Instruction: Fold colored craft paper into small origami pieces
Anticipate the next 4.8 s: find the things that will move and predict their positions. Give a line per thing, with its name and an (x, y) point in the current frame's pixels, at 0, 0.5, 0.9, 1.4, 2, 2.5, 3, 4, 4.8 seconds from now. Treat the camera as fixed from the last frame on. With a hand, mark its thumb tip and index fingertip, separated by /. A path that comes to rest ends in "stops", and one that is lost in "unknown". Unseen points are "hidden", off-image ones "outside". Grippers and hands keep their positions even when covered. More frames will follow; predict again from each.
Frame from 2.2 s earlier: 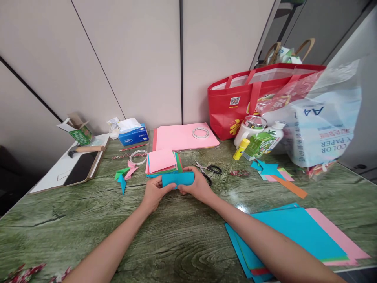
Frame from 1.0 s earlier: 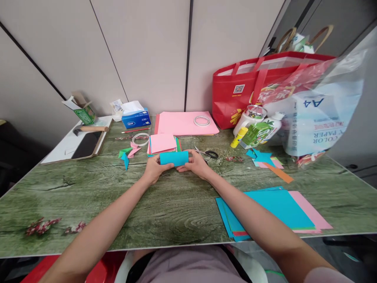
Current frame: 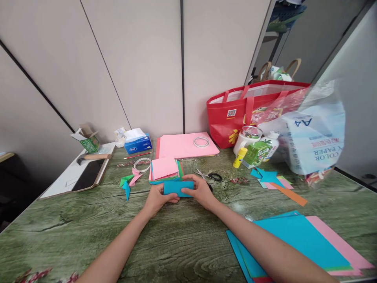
small blue origami paper: (178, 188) (179, 188) (179, 187) (179, 186) (179, 187) (176, 186) (177, 186) (179, 182) (175, 177)
left hand: (179, 195)/(176, 190) (178, 194)/(176, 189) (179, 196)/(177, 190) (179, 194)/(176, 190) (177, 197)/(178, 183) (179, 196)/(179, 192) (179, 197)/(176, 191) (177, 192)/(176, 186) (173, 186)/(174, 182)
right hand: (182, 191)/(182, 180) (183, 189)/(183, 183) (183, 189)/(182, 182) (183, 188)/(183, 180) (184, 189)/(183, 181) (183, 189)/(182, 188) (181, 195)/(181, 188) (185, 189)/(183, 183) (191, 176)/(190, 170)

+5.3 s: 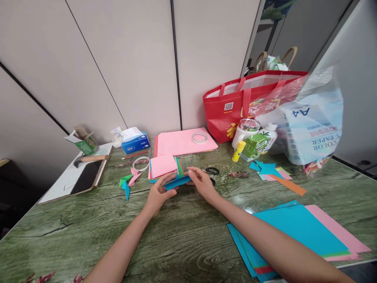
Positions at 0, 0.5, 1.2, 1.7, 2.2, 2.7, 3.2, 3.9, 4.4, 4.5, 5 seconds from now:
small blue origami paper: (177, 182) (180, 185) (178, 188) (175, 190) (176, 182) (176, 174) (173, 171) (174, 172) (176, 171) (176, 171) (175, 176)
left hand: (177, 190)/(174, 175) (180, 197)/(172, 171) (167, 181)/(170, 183) (167, 180)/(169, 182) (172, 183)/(172, 180) (163, 178)/(160, 168) (178, 190)/(177, 179) (177, 189)/(179, 186) (173, 185)/(160, 166) (173, 184)/(157, 165) (174, 186)/(171, 184)
right hand: (190, 172)/(186, 170) (187, 176)/(186, 170) (184, 186)/(183, 177) (181, 191)/(180, 178) (189, 176)/(192, 170) (185, 184)/(178, 175) (184, 188)/(176, 172) (180, 195)/(177, 174) (182, 184)/(183, 182) (182, 184)/(184, 180) (181, 190)/(187, 170)

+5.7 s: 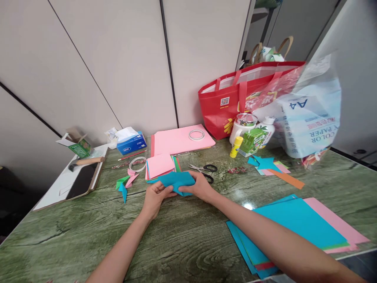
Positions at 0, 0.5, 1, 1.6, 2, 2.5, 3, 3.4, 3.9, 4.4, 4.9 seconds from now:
right hand: (179, 191)/(179, 179) (179, 189)/(182, 186) (180, 186)/(187, 188) (180, 187)/(186, 188) (180, 187)/(184, 187) (179, 189)/(181, 185) (176, 190)/(180, 174) (179, 191)/(178, 174) (180, 187)/(181, 174) (182, 187)/(174, 184) (180, 191)/(175, 186)

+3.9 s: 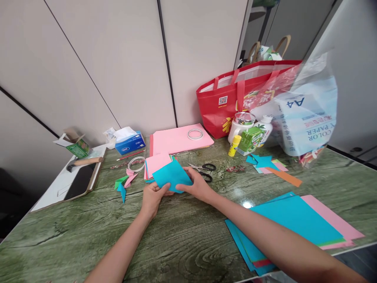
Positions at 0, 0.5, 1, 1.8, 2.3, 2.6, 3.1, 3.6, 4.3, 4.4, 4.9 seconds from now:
left hand: (171, 185)/(170, 185) (163, 181)/(156, 174) (166, 183)/(168, 178) (173, 189)/(171, 178) (172, 187)/(170, 178) (171, 187)/(169, 178) (171, 187)/(170, 176) (172, 187)/(171, 177) (174, 189)/(173, 177) (173, 188)/(173, 178) (174, 188)/(174, 184)
right hand: (178, 187)/(180, 173) (181, 187)/(173, 184) (178, 191)/(173, 185) (179, 181)/(181, 184) (178, 183)/(181, 181) (177, 186)/(180, 183) (178, 184)/(176, 183) stops

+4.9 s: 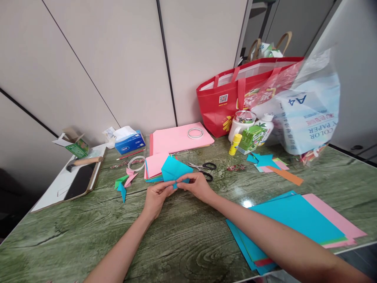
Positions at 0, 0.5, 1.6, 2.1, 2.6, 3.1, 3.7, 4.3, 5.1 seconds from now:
small blue origami paper: (175, 170) (175, 171) (173, 172) (178, 177) (179, 176) (177, 170) (173, 177) (175, 174) (176, 175)
left hand: (174, 188)/(175, 183) (174, 188)/(174, 182) (171, 186)/(170, 179) (176, 192)/(178, 182) (175, 192)/(178, 179) (170, 184)/(171, 171) (168, 183)/(166, 175) (174, 189)/(172, 176) (175, 188)/(174, 178)
right hand: (177, 186)/(177, 184) (178, 186)/(184, 178) (185, 181)/(184, 176) (179, 186)/(183, 175) (180, 185)/(183, 175) (188, 173)/(180, 169) (178, 190)/(175, 183) (179, 181)/(181, 183) (178, 182)/(182, 182)

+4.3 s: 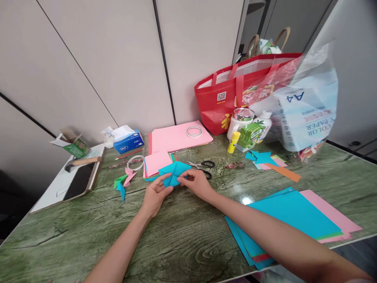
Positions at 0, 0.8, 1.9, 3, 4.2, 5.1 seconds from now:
left hand: (173, 187)/(171, 175) (173, 187)/(173, 177) (170, 185)/(172, 175) (173, 188)/(170, 173) (168, 182)/(163, 171) (166, 182)/(164, 170)

